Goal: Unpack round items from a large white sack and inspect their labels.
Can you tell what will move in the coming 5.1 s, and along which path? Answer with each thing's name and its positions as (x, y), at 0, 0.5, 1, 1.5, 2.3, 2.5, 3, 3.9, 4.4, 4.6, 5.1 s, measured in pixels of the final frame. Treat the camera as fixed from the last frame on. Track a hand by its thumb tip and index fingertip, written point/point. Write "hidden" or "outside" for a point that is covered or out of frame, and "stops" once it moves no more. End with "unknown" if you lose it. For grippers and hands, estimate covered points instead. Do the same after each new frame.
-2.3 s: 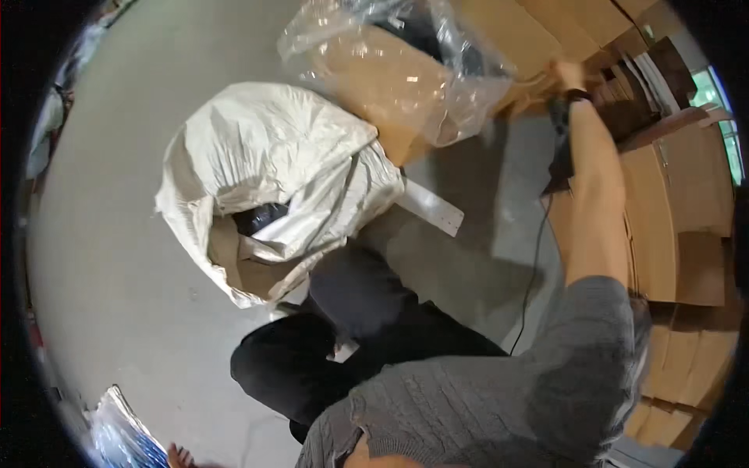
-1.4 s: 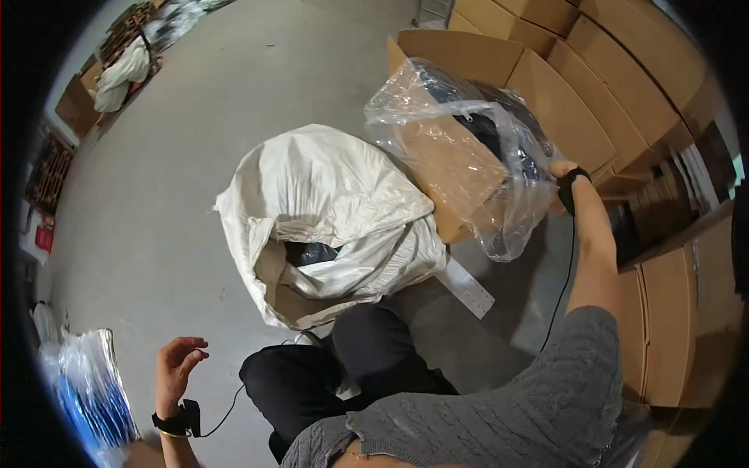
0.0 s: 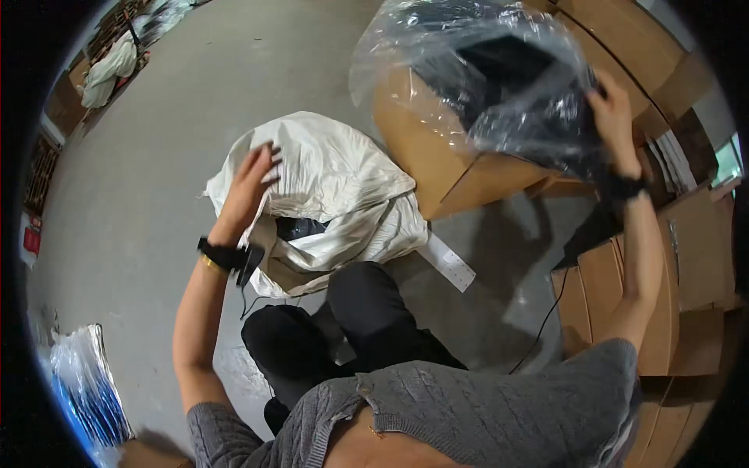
round black packed tent in clear plastic bag: (497, 80) (458, 178) (448, 181) (443, 154) (331, 185) (311, 289) (314, 300) (325, 296) (317, 295) stops
white sheet of warning stickers: (446, 261) (446, 261) (446, 261) (446, 261) (446, 261) (446, 261) (446, 261) (439, 261) (439, 261) (447, 263) (419, 259)
left hand: (262, 152)/(273, 143) (363, 157)/(376, 165) (373, 176)/(369, 174) (276, 173)/(304, 167) (182, 322)/(181, 301) (188, 372)/(185, 347) (197, 333)/(207, 328) (212, 378)/(212, 365) (159, 357)/(161, 350) (159, 349)/(161, 341) (319, 316)/(327, 259)
right hand: (587, 89)/(585, 71) (515, 287)/(504, 273) (543, 231)/(534, 225) (565, 255)/(557, 235) (531, 226)/(507, 209) (474, 262)/(451, 262) (434, 262)/(420, 263) (452, 269)/(464, 255) (453, 272)/(463, 261) (451, 270)/(454, 269) (444, 265)/(436, 238)

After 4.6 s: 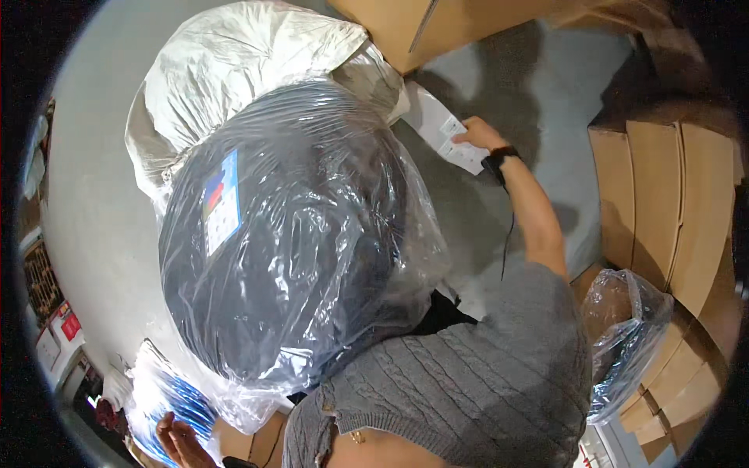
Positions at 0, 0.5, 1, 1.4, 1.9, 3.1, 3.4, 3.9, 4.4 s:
round black packed tent in clear plastic bag: (284, 234) (284, 234) (284, 234) (284, 234) (284, 234) (278, 223) (271, 205) hidden outside
white sheet of warning stickers: (446, 130) (304, 381) outside (248, 444) (128, 389) (144, 299) (169, 304) hidden (50, 164)
small white warning sticker: hidden hidden (202, 457) (172, 359) (177, 187) hidden hidden hidden hidden
left hand: (169, 432)/(166, 417) (226, 445)/(175, 447) (211, 454)/(139, 431) (253, 427)/(227, 420) (205, 413)/(161, 408) (179, 305)/(184, 295) (190, 296)/(194, 285) unknown
right hand: (453, 140)/(457, 135) (358, 402)/(313, 355) outside (266, 432)/(242, 434) (166, 188)/(186, 175) (394, 189)/(390, 170) (349, 186)/(348, 165) unknown

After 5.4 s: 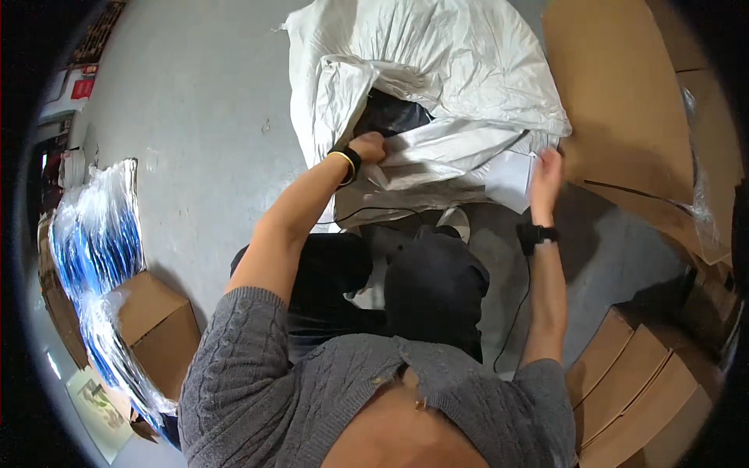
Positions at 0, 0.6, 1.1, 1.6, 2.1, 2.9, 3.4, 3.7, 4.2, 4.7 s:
round black packed tent in clear plastic bag: (392, 115) (419, 121) (411, 115) (430, 73) (394, 131) hidden hidden hidden (343, 238) (375, 184)
large white woven sack: (421, 99) (405, 73) (423, 74) (410, 73) (374, 48) stops
white sheet of warning stickers: (513, 178) (527, 171) (527, 171) hidden hidden hidden hidden hidden hidden hidden
left hand: (380, 151)/(380, 147) (402, 139)/(391, 122) (391, 133)/(388, 106) (334, 52)/(344, 54) (282, 162)/(291, 162) (166, 181)/(200, 131) (62, 234)/(78, 174) unknown
right hand: (538, 159)/(542, 150) (443, 160)/(441, 150) (438, 165)/(439, 159) (530, 115)/(497, 107) (518, 60)/(503, 55) (688, 388)/(712, 367) unknown

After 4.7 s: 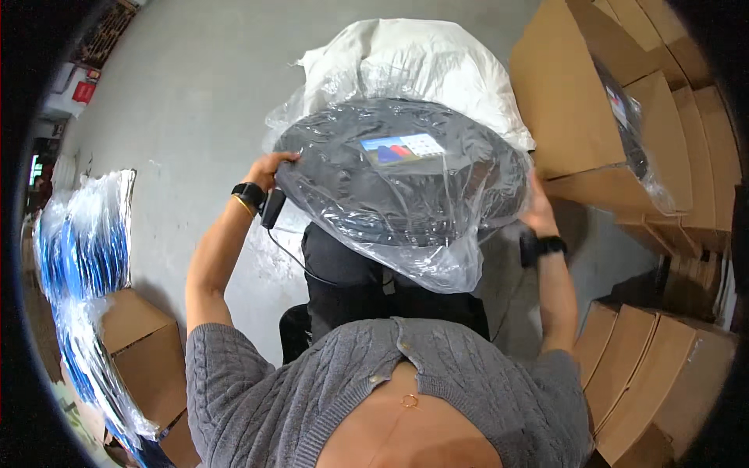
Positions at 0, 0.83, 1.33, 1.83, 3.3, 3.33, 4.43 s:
round black packed tent in clear plastic bag: (400, 173) (429, 58) (491, 176) (415, 264) outside outside (377, 116)
left hand: (299, 153)/(303, 159) (84, 199)/(77, 155) unknown
right hand: (526, 172)/(509, 169) (690, 235)/(695, 188) unknown

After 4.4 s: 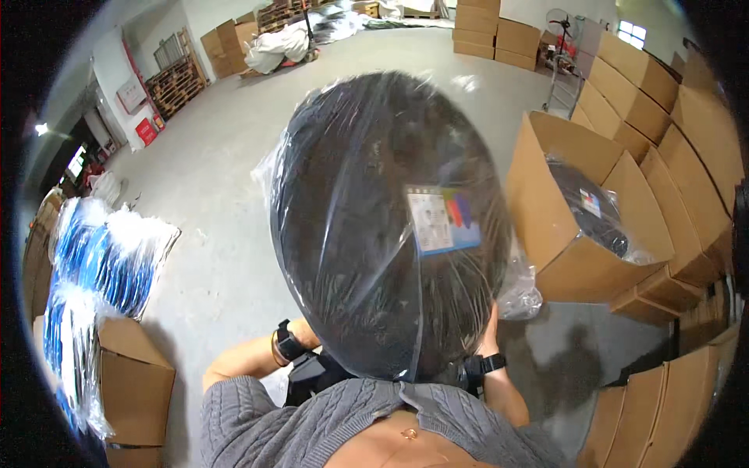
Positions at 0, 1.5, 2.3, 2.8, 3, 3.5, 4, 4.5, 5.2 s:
round black packed tent in clear plastic bag: (390, 225) (424, 207) (413, 281) (417, 276) (379, 286) stops
white sheet of warning stickers: hidden hidden hidden hidden (504, 292) (512, 286) (512, 207) (424, 267) (402, 287)
small white warning sticker: hidden hidden hidden hidden hidden hidden hidden (443, 246) (420, 251)
left hand: (311, 258)/(373, 263) (316, 151)/(330, 149) (348, 293)/(365, 281) (339, 320)/(350, 275) (292, 298)/(316, 282) (307, 352)/(320, 346) (415, 215)/(429, 227) (402, 256)/(404, 213) (391, 257)/(393, 233)
right hand: (493, 296)/(471, 288) (437, 187)/(438, 169) (486, 293)/(473, 279) (504, 322)/(495, 324) (493, 339)/(485, 340) (518, 287)/(518, 289) (526, 229)/(518, 220) (457, 252)/(467, 224) (427, 259)/(429, 244)

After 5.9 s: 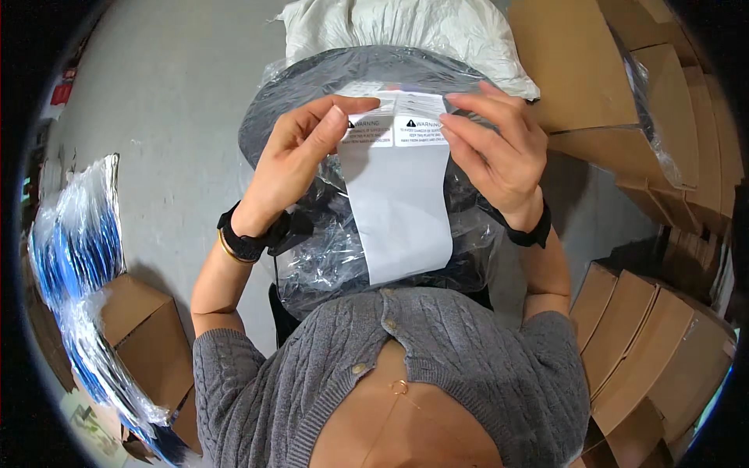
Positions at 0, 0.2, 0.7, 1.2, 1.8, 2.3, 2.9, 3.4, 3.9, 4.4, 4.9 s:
round black packed tent in clear plastic bag: (369, 164) (369, 164) (369, 164) (368, 160) (426, 168) (470, 194) (470, 200) (467, 199) (485, 274) (528, 39) (550, 56)
white sheet of warning stickers: (396, 181) (403, 182) (360, 177) (212, 102) (194, 109) outside hidden hidden hidden hidden hidden
small white warning sticker: (420, 130) (421, 129) (413, 204) (575, 212) (665, 223) (639, 327) (686, 245) (652, 265) (719, 271) hidden hidden
left hand: (344, 113)/(371, 109) (319, 99)/(374, 119) (260, 68)/(323, 84) (229, 125)/(232, 131) (232, 135)/(236, 125) (315, 140)/(313, 118) (293, 139)/(303, 123) (284, 111)/(298, 106) (74, 234)/(92, 187) (138, 134)/(177, 72) outside
right hand: (453, 127)/(456, 118) (451, 125)/(456, 118) (454, 189)/(457, 180) (495, 123)/(509, 104) (597, 248)/(642, 230) (601, 313)/(629, 321) (651, 253)/(677, 253) (624, 274)/(644, 265) (677, 289)/(703, 269) (594, 200)/(611, 185) (632, 184)/(631, 179)

